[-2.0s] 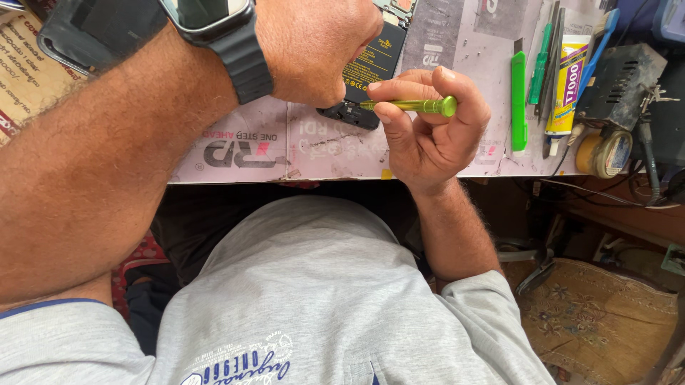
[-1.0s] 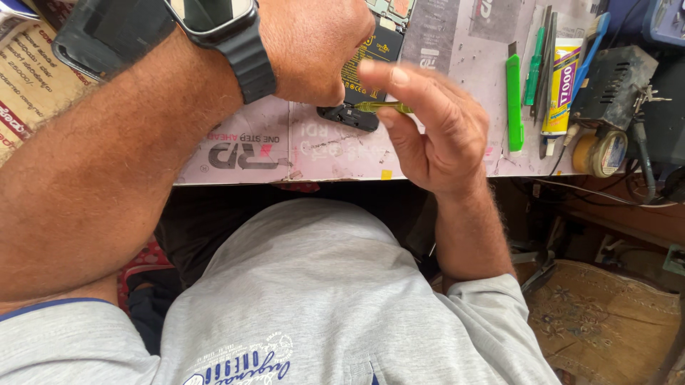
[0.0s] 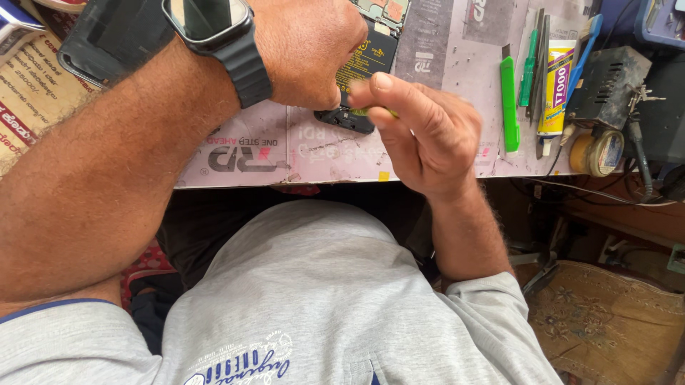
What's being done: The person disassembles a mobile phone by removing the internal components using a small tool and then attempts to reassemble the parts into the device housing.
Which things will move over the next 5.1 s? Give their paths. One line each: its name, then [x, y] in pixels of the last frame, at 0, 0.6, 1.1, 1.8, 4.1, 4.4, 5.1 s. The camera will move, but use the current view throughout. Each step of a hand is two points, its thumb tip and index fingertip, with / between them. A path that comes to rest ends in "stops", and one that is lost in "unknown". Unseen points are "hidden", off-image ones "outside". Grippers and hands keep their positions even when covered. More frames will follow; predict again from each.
yellow-green precision screwdriver: [369, 111] [373, 112] [370, 109] [512, 107] [513, 131] stops
opened phone with exposed battery: [367, 61] [366, 56] [366, 58] [368, 44] [387, 69] [379, 62] [374, 64]
left hand: [322, 96]/[325, 63] [314, 89]/[322, 65] [319, 91]/[317, 65] [341, 44]/[338, 30] unknown
right hand: [368, 114]/[376, 78] [364, 118]/[376, 80] [366, 112]/[377, 81] [486, 119]/[497, 127] [375, 128]/[384, 119] [337, 125]/[342, 121] [363, 120]/[367, 119]

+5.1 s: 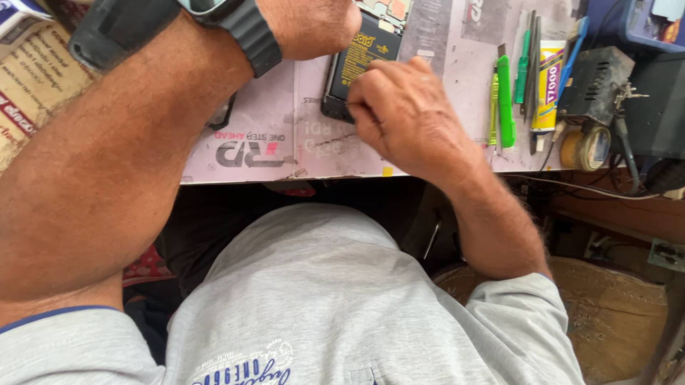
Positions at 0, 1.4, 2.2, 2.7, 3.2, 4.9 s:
black phone back cover with orange flex cable: [120, 27] [120, 27] [120, 27] [120, 27] [120, 27] outside
left hand: [330, 17]/[314, 14] outside outside outside outside outside
right hand: [358, 104]/[362, 103] [453, 74]/[467, 81] [467, 67]/[475, 80] [460, 47]/[467, 50] [461, 34]/[466, 37] [433, 37]/[433, 50]

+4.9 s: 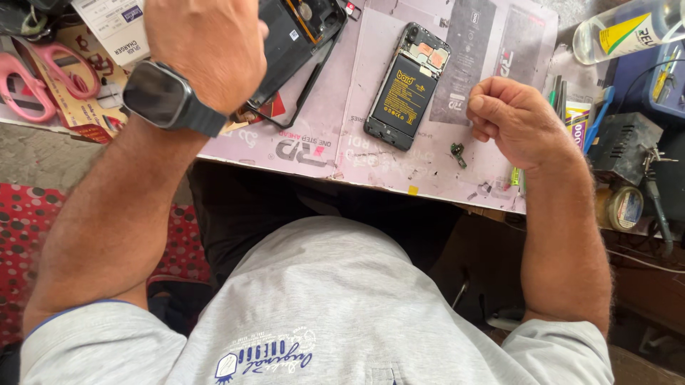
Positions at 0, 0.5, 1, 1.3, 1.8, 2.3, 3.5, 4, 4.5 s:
opened phone with exposed battery: [408, 87] [408, 87] [408, 87] [441, 72] [445, 53] stops
black phone back cover with orange flex cable: [291, 37] [304, 60] [270, 49] [353, 60] [362, 100] stops
clear phone case with black rim: [300, 77] [300, 77] [300, 77] [300, 77] [300, 77] [300, 77] [336, 42] [306, 49] [277, 80]
left hand: [261, 16]/[240, 14] [269, 23]/[269, 18] outside/[213, 36] [318, 46]/[321, 26] [310, 69]/[262, 30] [311, 79]/[251, 30] [281, 61]/[287, 49] [266, 71]/[258, 60] [249, 80]/[241, 53]
right hand: [473, 98]/[472, 108] [394, 88]/[397, 97] [375, 85]/[377, 91] [411, 86]/[412, 93] [433, 84]/[432, 92] [423, 88]/[425, 96] [367, 112]/[374, 105] [356, 106]/[363, 97] [323, 105]/[328, 97]

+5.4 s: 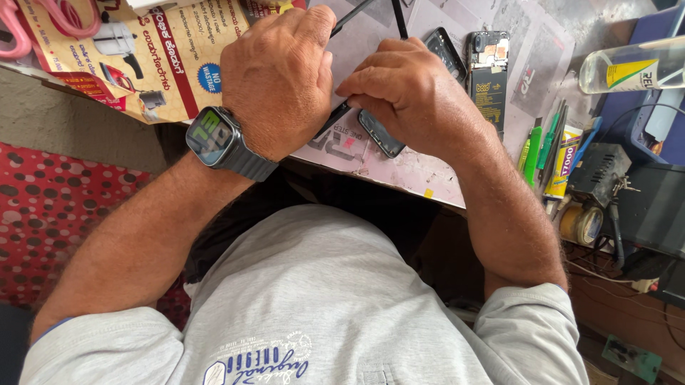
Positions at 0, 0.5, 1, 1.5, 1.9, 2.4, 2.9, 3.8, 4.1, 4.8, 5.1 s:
black phone back cover with orange flex cable: [387, 126] [423, 88] [432, 98] [418, 94] [426, 109] [378, 48] [379, 46] [385, 59] [381, 65] [333, 31] [364, 55]
clear phone case with black rim: [355, 59] [360, 55] [360, 65] [357, 63] [357, 69] [370, 77] stops
small SIM card tray: outside outside outside outside outside outside outside outside outside [367, 83] hidden
left hand: [322, 53]/[324, 19] [328, 51]/[326, 27] [329, 56]/[327, 38] [321, 51]/[325, 38] [327, 46]/[322, 43] [347, 48]/outside [375, 101]/[357, 29] [361, 74]/[354, 42] [338, 45]/[350, 44] outside [306, 31]/[325, 28]
right hand: [350, 97]/[349, 93] [405, 155]/[414, 129] [446, 100]/[468, 55] [473, 54]/[473, 34] [482, 64]/[510, 27] [455, 1]/outside outside outside outside [369, 68]/[369, 64] [439, 65]/[442, 56]

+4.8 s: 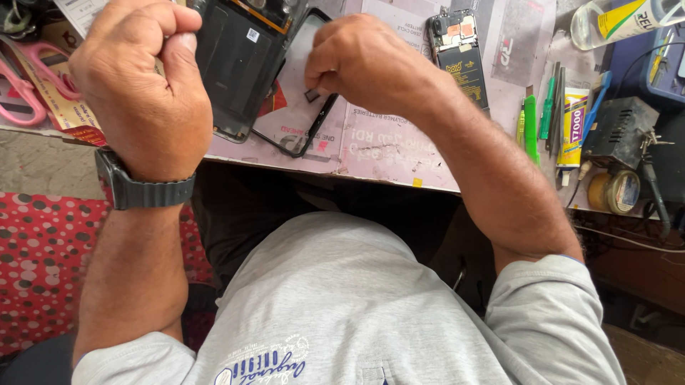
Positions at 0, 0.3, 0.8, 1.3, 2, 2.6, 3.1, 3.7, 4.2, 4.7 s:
opened phone with exposed battery: [460, 64] [460, 64] [460, 64] [460, 64] [486, 56] [489, 46] [419, 75] [323, 67] [324, 65] [332, 73]
black phone back cover with orange flex cable: [244, 59] [289, 72] [316, 83] [312, 59] [312, 59] [312, 59] [312, 59] [295, 143] [294, 143] [288, 140]
clear phone case with black rim: [294, 91] [294, 91] [294, 91] [294, 91] [294, 91] [294, 91] [294, 91] [294, 91] [333, 83] [311, 115]
left hand: [172, 45]/[190, 36] [229, 64]/[243, 57] [266, 81]/[280, 70] [337, 111]/[323, 82] [321, 111]/[273, 56] [325, 111]/[283, 59] [304, 74]/[272, 41] [301, 78]/[277, 41] [314, 72]/[267, 54] [320, 58]/[276, 41]
right hand: [313, 79]/[311, 76] [373, 61]/[372, 52] [510, 84]/[524, 70] [474, 142]/[487, 128] [433, 99]/[479, 52] [439, 88]/[488, 42] [420, 96]/[406, 77] [326, 90]/[341, 94] [328, 86]/[362, 26] [331, 86]/[361, 23]

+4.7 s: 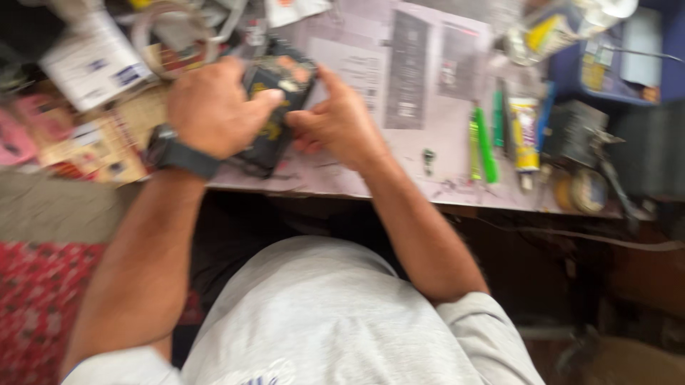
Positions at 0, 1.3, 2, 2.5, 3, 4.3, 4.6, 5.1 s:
yellow-green precision screwdriver: [474, 148] [474, 148] [474, 148] [474, 148] [474, 148] [459, 133] [468, 125] [487, 110]
opened phone with exposed battery: [275, 105] [227, 87] [249, 95] [250, 88] [271, 60] stops
black phone back cover with orange flex cable: [257, 167] [224, 138] [247, 157] hidden hidden hidden hidden hidden
clear phone case with black rim: [280, 144] [231, 146] [252, 161] [245, 148] hidden [224, 136] stops
small green circuit board: [429, 161] [429, 161] [429, 161] [425, 153] [421, 144] [362, 132] stops
bright green utility knife: [486, 144] [486, 144] [486, 144] [486, 144] [486, 144] [472, 134] [491, 129] [494, 116]
left hand: [276, 95]/[239, 86] [222, 56]/[217, 45] [253, 81]/[236, 66] [243, 84]/[210, 74] [303, 101]/[293, 79] [355, 136]/[350, 116] [354, 137]/[349, 118] [350, 134]/[345, 119]
right hand: [288, 117]/[312, 63] [305, 147]/[309, 124] [291, 136]/[299, 109] [352, 145]/[353, 121] [423, 148]/[431, 136] [460, 148]/[473, 143] [476, 145]/[488, 136] [485, 123]/[504, 117]

